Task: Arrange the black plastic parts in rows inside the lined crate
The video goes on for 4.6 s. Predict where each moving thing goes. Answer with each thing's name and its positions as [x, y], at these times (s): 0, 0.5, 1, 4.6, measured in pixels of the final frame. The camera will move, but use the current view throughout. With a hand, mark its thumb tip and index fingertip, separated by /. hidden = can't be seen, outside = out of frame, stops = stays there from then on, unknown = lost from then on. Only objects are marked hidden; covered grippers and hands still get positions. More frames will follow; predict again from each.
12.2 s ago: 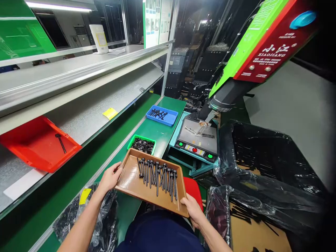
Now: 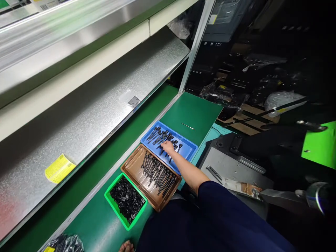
right hand: [162, 146]/[162, 146] [169, 154]/[170, 155] [179, 189]/[181, 191] unknown

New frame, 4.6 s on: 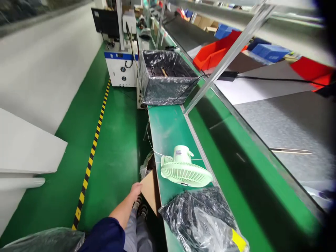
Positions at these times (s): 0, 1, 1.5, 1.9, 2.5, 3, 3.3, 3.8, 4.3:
brown cardboard sheet: hidden hidden [71, 81] [134, 41] [161, 53] [164, 61] [164, 63] [163, 75] [163, 77]

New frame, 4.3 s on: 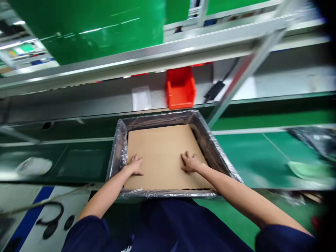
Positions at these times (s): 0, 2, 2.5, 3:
left hand: [144, 176]/[142, 161] [149, 167]/[147, 158] [156, 179]/[156, 163] [157, 170]/[153, 162]
right hand: [180, 170]/[180, 156] [300, 219]/[291, 197] unknown

